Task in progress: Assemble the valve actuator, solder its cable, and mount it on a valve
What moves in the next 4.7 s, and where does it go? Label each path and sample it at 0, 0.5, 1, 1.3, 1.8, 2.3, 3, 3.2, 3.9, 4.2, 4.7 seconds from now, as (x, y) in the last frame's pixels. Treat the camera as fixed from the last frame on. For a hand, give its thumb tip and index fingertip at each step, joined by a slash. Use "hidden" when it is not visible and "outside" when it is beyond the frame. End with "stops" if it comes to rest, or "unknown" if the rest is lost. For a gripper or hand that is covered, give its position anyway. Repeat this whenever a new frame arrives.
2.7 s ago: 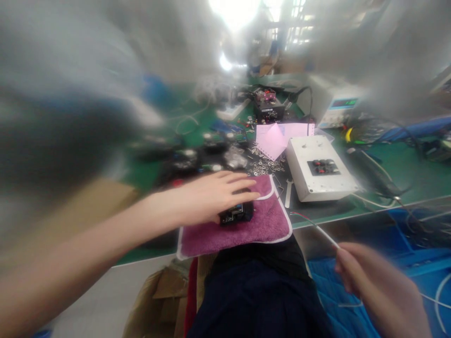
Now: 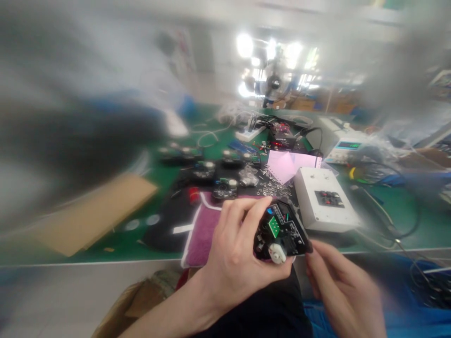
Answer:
black valve actuator with circuit board: (280, 232) (275, 231) (269, 235) (266, 234) (242, 230) (245, 228) (242, 238) (243, 238) (245, 242) stops
short white cable: (309, 255) (295, 254) (287, 260) (284, 260) (263, 247) (278, 279) (264, 289) (265, 290) (264, 294) stops
small flat metal wrench: (294, 217) (294, 217) (294, 217) (294, 217) (294, 217) (293, 217) hidden hidden (281, 246) (285, 244) (280, 263)
left hand: (279, 244)/(273, 198) (276, 248)/(267, 201) (273, 251)/(262, 208) (269, 249)/(258, 210) (250, 246)/(238, 210) (255, 245)/(240, 207) (247, 261)/(239, 215) (246, 261)/(240, 214) (246, 263)/(242, 218) stops
right hand: (307, 250)/(300, 246) (305, 250)/(296, 247) (290, 242)/(285, 239) (284, 239)/(280, 239) (266, 251)/(260, 238) (291, 229)/(297, 225) (316, 242)/(320, 242) (308, 244)/(309, 244) (283, 247)/(278, 245) (291, 244)/(285, 242) (277, 270)/(272, 260)

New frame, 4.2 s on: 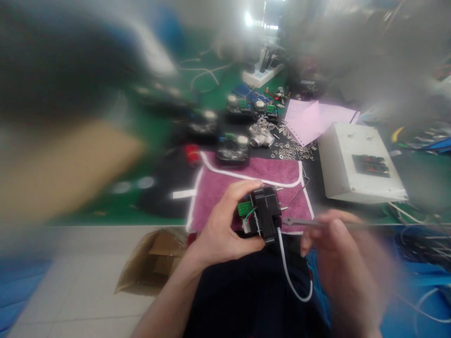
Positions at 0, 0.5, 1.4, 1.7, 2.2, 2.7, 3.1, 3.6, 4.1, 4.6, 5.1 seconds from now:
small flat metal wrench: (321, 223) (323, 254) (319, 224) (317, 255) (321, 230) (309, 218) (312, 221) (327, 242) (307, 216) (316, 250) (324, 226)
right hand: (327, 223)/(317, 219) (310, 255)/(306, 246) (324, 223)/(313, 219) (302, 254)/(301, 248) (322, 230)/(313, 223) (317, 214)/(301, 214) (318, 218)/(303, 213) (320, 244)/(317, 233) (314, 218)/(302, 216) (300, 253)/(300, 241) (320, 226)/(311, 219)

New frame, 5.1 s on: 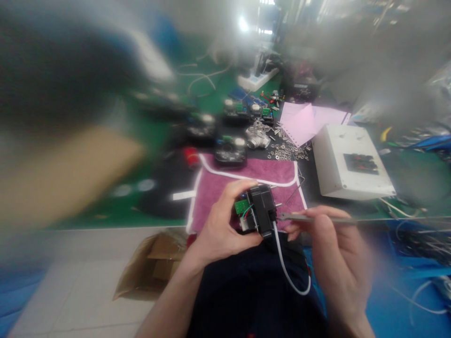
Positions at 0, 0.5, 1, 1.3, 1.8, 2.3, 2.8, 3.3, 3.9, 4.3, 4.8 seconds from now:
black valve actuator with circuit board: (258, 209) (257, 209) (261, 193) (262, 192) (264, 195) (263, 195) (263, 196) (265, 197) (265, 197) (264, 197) (264, 194)
short white cable: (285, 270) (286, 271) (289, 263) (287, 257) (288, 260) (287, 261) (285, 261) stops
small flat metal wrench: (317, 220) (304, 213) (311, 208) (305, 213) (309, 213) (306, 203) (313, 210) (309, 212) (304, 199) (306, 223) (308, 217)
left hand: (258, 232)/(254, 184) (259, 231)/(256, 184) (260, 215)/(260, 171) (258, 211)/(262, 166) (260, 213)/(266, 173) stops
right hand: (314, 220)/(306, 214) (307, 210)/(298, 210) (305, 211)/(302, 201) (299, 216)/(298, 204) (301, 214)/(298, 207) (307, 200)/(298, 198) (311, 211)/(305, 204) (303, 214)/(299, 207) (310, 193)/(299, 196) (297, 223)/(295, 213) (300, 217)/(299, 210)

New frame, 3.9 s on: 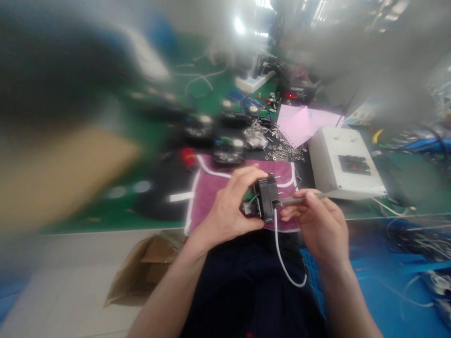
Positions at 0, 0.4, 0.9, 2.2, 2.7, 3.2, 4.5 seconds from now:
small flat metal wrench: (302, 199) (305, 223) (307, 216) (300, 199) (307, 219) (310, 219) (301, 200)
right hand: (308, 193)/(297, 196) (296, 223)/(294, 213) (299, 217)/(298, 210) (306, 196)/(297, 198) (301, 220)/(299, 210) (299, 219)/(300, 212) (307, 195)/(300, 196)

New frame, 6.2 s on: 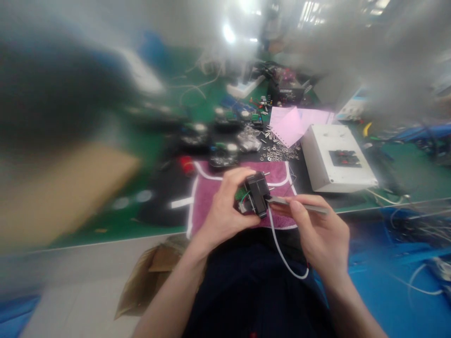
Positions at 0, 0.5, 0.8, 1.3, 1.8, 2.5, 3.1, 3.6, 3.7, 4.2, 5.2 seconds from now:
small flat metal wrench: (298, 206) (296, 208) (294, 207) (293, 212) (296, 206) (316, 194) (293, 210) (297, 199) (296, 199) (293, 198) (303, 206)
right hand: (290, 206)/(289, 201) (287, 210)/(287, 205) (285, 207)/(283, 205) (282, 213)/(280, 211) (285, 207)/(284, 203) (312, 193)/(306, 192) (284, 213)/(282, 203) (298, 197)/(292, 196) (298, 195)/(292, 196) (295, 194)/(289, 196) (296, 208)/(293, 202)

